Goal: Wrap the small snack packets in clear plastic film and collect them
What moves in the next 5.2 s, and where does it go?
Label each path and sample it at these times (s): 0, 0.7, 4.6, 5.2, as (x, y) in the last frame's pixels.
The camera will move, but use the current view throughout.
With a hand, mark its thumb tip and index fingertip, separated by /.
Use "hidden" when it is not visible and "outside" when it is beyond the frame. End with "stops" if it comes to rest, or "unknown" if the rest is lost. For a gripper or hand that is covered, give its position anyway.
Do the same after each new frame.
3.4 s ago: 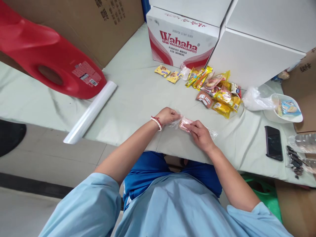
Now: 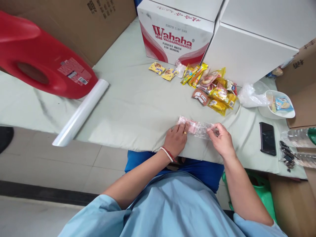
pink snack bundle in clear film: (190, 127) (182, 123) hidden (282, 112)
left hand: (184, 134)/(187, 123) (177, 122)/(174, 119) (151, 135)/(156, 132) (182, 134)/(181, 136)
right hand: (206, 129)/(208, 130) (188, 123)/(186, 125) unknown

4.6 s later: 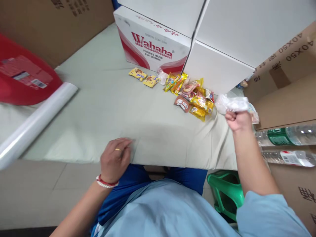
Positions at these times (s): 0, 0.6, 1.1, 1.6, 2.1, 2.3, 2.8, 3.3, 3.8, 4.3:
clear plastic film sheet: hidden (168, 140) (174, 146) (173, 150) (168, 146) (168, 152) (164, 149) (166, 145) (169, 149) (175, 132)
left hand: (130, 146)/(136, 142) (164, 142)/(163, 145) (166, 153)/(159, 141) (161, 149)/(158, 153) (161, 150)/(152, 153) (160, 152)/(156, 145) (147, 139)/(145, 142) (146, 136)/(142, 144) (143, 138)/(137, 144) (150, 148)/(158, 144)

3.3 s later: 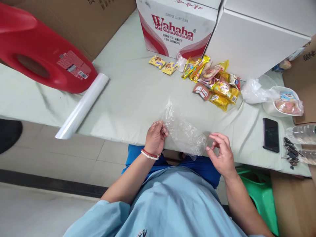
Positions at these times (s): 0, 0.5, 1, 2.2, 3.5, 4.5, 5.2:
clear plastic film sheet: (184, 132) (186, 137) (193, 120) (194, 125) (197, 124) (184, 119) (184, 119)
pink snack packet: (211, 72) (211, 72) (211, 72) (211, 72) (211, 72) (205, 78) (192, 118)
left hand: (166, 120)/(161, 128) (162, 122)/(157, 128) (168, 133)/(176, 130) (174, 130)/(178, 122) (183, 121)/(186, 116) (179, 114)/(174, 101) (180, 114)/(175, 101)
right hand: (206, 147)/(205, 136) (211, 136)/(211, 136) (214, 137)/(214, 137) (209, 156)/(203, 152) unknown

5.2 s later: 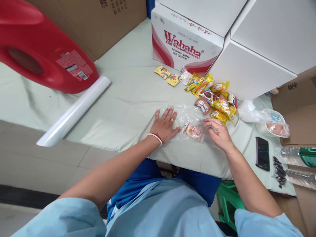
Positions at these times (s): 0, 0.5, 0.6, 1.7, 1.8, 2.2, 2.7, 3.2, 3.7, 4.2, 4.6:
pink snack packet: (193, 132) (190, 130) (191, 131) (202, 122) (193, 123) (187, 130) (185, 130) (189, 132) stops
pink snack packet: hidden hidden hidden hidden hidden hidden hidden hidden hidden (218, 80) (189, 129)
left hand: (180, 127)/(176, 113) (181, 128)/(176, 112) (181, 128)/(176, 112) (182, 130)/(179, 113) (181, 129)/(179, 114) (176, 127)/(175, 114) (172, 129)/(171, 114) stops
right hand: (205, 130)/(199, 128) (195, 143)/(189, 135) (198, 146)/(189, 143) (202, 127)/(200, 119) (195, 128)/(191, 120) (189, 133)/(185, 128) (185, 137)/(184, 123) (205, 85)/(212, 84) unknown

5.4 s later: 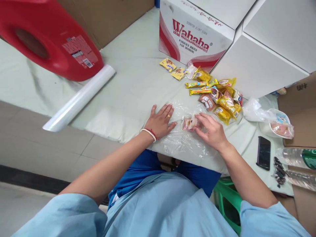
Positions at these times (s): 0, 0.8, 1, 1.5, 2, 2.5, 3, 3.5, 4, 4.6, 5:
clear plastic film sheet: (188, 133) (188, 133) (188, 133) (191, 133) (198, 126) (190, 120) (188, 117) (188, 117) (190, 120) (192, 127) (190, 127)
pink snack packet: (192, 127) (192, 127) (192, 127) (192, 127) (192, 127) (192, 127) (185, 127) (193, 129) (196, 129) (187, 129) (186, 128)
pink snack packet: (190, 123) (186, 125) (190, 124) (191, 125) (191, 125) (191, 125) (184, 124) (193, 127) (196, 126) (187, 126) (185, 125)
left hand: (176, 122)/(175, 108) (175, 121)/(175, 108) (171, 123)/(176, 110) (164, 153)/(166, 148) (167, 122)/(164, 123) (167, 117)/(167, 119) (161, 114)/(164, 108) (188, 128)/(192, 122) (189, 130)/(194, 126) (181, 131)/(185, 133) (162, 103)/(163, 101)
right hand: (193, 127)/(191, 117) (186, 130)/(182, 117) (192, 134)/(192, 115) (209, 158)/(206, 155) (222, 132)/(218, 130) (211, 125)/(210, 123) (188, 127)/(182, 124) (197, 119)/(191, 119) (191, 108)/(191, 108) (194, 133)/(183, 128) (192, 134)/(181, 132)

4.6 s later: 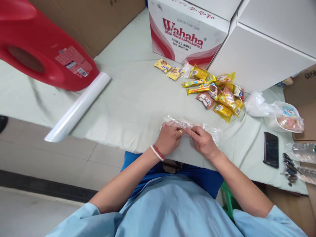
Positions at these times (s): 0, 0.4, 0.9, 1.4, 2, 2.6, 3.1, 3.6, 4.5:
clear plastic film sheet: (190, 128) (188, 128) (190, 128) (197, 128) (199, 130) (199, 129) (200, 131) (184, 125) (200, 130)
pink snack packet: (187, 130) (185, 129) (183, 130) (190, 129) (192, 129) (192, 127) (193, 128) (194, 129) (198, 130)
pink snack packet: (187, 127) (185, 126) (184, 126) (190, 126) (192, 127) (192, 125) (193, 127) (195, 127) (199, 128)
left hand: (180, 133)/(185, 135) (158, 106)/(159, 104) (172, 127)/(171, 127) (190, 134)/(189, 128) (187, 136)/(192, 128) (188, 139)/(198, 130) (189, 141)/(198, 132) (188, 142)/(192, 132) (207, 158)/(209, 148)
right hand: (193, 134)/(182, 129) (192, 135)/(181, 133) (191, 134)/(181, 135) (195, 142)/(186, 140) (218, 125)/(222, 122) (211, 133)/(214, 132) (214, 130)/(217, 131) (187, 122)/(187, 123) (207, 138)/(205, 137)

